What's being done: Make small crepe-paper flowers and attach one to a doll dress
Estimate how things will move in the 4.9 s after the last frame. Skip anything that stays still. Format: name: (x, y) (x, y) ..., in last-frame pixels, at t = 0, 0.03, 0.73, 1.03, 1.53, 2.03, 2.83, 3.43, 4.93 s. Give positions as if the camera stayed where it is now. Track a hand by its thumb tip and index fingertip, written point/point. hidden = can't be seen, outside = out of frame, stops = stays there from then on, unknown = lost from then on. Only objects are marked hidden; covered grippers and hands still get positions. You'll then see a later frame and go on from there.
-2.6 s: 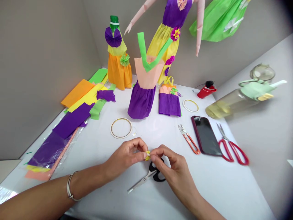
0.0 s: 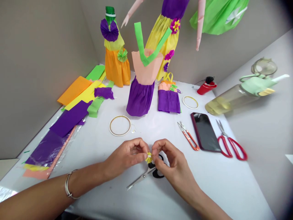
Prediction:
small yellow crepe-paper flower: (149, 158) (149, 158) (149, 159) (149, 159) (150, 153) (149, 155) (149, 156) (149, 156) (141, 149)
left hand: (150, 156)/(146, 155) (150, 156)/(146, 155) (149, 156)/(146, 155) (150, 157)/(146, 155) (146, 155)/(147, 154) (146, 155)/(148, 155) (146, 155)/(148, 154) (145, 155)/(147, 155) (125, 132)/(129, 128)
right hand: (155, 156)/(155, 155) (155, 155)/(155, 153) (153, 155)/(151, 148) (152, 155)/(150, 148) (154, 152)/(155, 142) (153, 154)/(152, 143) (152, 155)/(151, 144) (152, 155)/(151, 145) (160, 168)/(155, 170)

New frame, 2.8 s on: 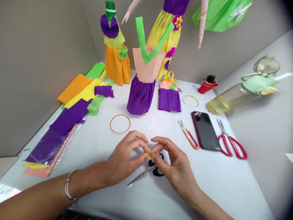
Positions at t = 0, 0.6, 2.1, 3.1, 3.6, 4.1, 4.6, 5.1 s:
small yellow crepe-paper flower: (149, 154) (149, 154) (142, 146) stops
black-handled scissors: (148, 170) (148, 170) (149, 170) (149, 169) (147, 179) (147, 174) (146, 143) (141, 140)
thin roll of double-sided tape: (120, 123) (120, 123) (120, 124) (118, 117) (102, 116) (111, 126) (115, 133) (118, 135)
left hand: (146, 153)/(148, 153) (146, 154)/(147, 154) (125, 130)/(130, 126) (122, 119)/(126, 111) (108, 104)/(110, 101) (117, 112)/(124, 113) (124, 120)/(129, 123) (127, 124)/(130, 127)
right hand: (153, 153)/(152, 143) (152, 154)/(151, 143) (161, 167)/(155, 168) (160, 171)/(153, 169) (157, 174)/(148, 167) (161, 175)/(151, 171) (151, 160)/(144, 136) (147, 148)/(138, 134)

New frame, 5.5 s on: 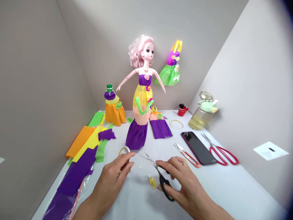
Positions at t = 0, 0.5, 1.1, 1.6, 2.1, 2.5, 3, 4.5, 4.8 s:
small yellow crepe-paper flower: (152, 182) (152, 182) (152, 182) (152, 182) (152, 182) (152, 182) (152, 182) (157, 173) (155, 179)
black-handled scissors: (158, 169) (158, 183) (160, 194) (168, 213) (170, 210) stops
thin roll of double-sided tape: (124, 156) (123, 173) stops
left hand: (132, 164)/(135, 156) (136, 169)/(137, 164) (144, 182)/(142, 184) (149, 178)/(148, 182) (155, 184)/(155, 188) (153, 183)/(155, 187) (146, 178)/(149, 178) (150, 181)/(155, 179) (152, 176)/(151, 175)
right hand: (166, 180)/(157, 165) (168, 192)/(156, 178) (171, 205)/(158, 190) (171, 200)/(164, 207) (158, 181)/(157, 188) (159, 186)/(157, 188) (167, 171)/(161, 152) (162, 178)/(158, 153) (163, 184)/(156, 156)

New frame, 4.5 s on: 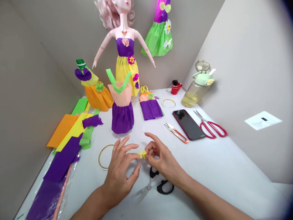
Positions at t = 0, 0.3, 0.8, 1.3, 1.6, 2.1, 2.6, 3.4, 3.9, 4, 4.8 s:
small yellow crepe-paper flower: (142, 154) (141, 159) (141, 165) (141, 164) (140, 165) (141, 163) stops
left hand: (134, 162)/(139, 160) (136, 158)/(136, 156) (139, 162)/(138, 165) (139, 161)/(139, 161) (139, 162)/(138, 165) (140, 160)/(139, 163) (137, 157)/(136, 160) (140, 159)/(137, 163) stops
right hand: (147, 158)/(144, 135) (148, 163)/(141, 137) (146, 168)/(136, 143) (147, 165)/(139, 139) (147, 165)/(139, 139) (148, 164)/(140, 138) (145, 159)/(142, 158) (144, 160)/(142, 163) stops

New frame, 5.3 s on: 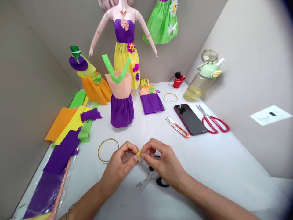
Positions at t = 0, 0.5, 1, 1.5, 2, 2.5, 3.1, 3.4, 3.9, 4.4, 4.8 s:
right hand: (143, 155)/(143, 157) (144, 153)/(141, 157) (144, 154)/(140, 153) (144, 155)/(145, 158) (145, 153)/(144, 151) (144, 157)/(144, 159) (143, 156)/(144, 159) (145, 153)/(146, 156) (144, 156)/(144, 152) (143, 155)/(142, 153) (144, 157)/(143, 160)

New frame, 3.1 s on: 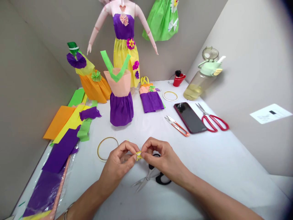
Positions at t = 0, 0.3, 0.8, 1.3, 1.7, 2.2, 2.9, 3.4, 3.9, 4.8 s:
small yellow crepe-paper flower: (139, 156) (139, 155) (138, 155) (139, 156) (139, 157) (140, 157) (138, 152) (138, 150) (139, 151) (139, 155)
right hand: (143, 155)/(144, 157) (144, 152)/(145, 154) (143, 155)/(144, 150) (143, 153)/(142, 151) (143, 156)/(143, 158) (143, 153)/(142, 156) stops

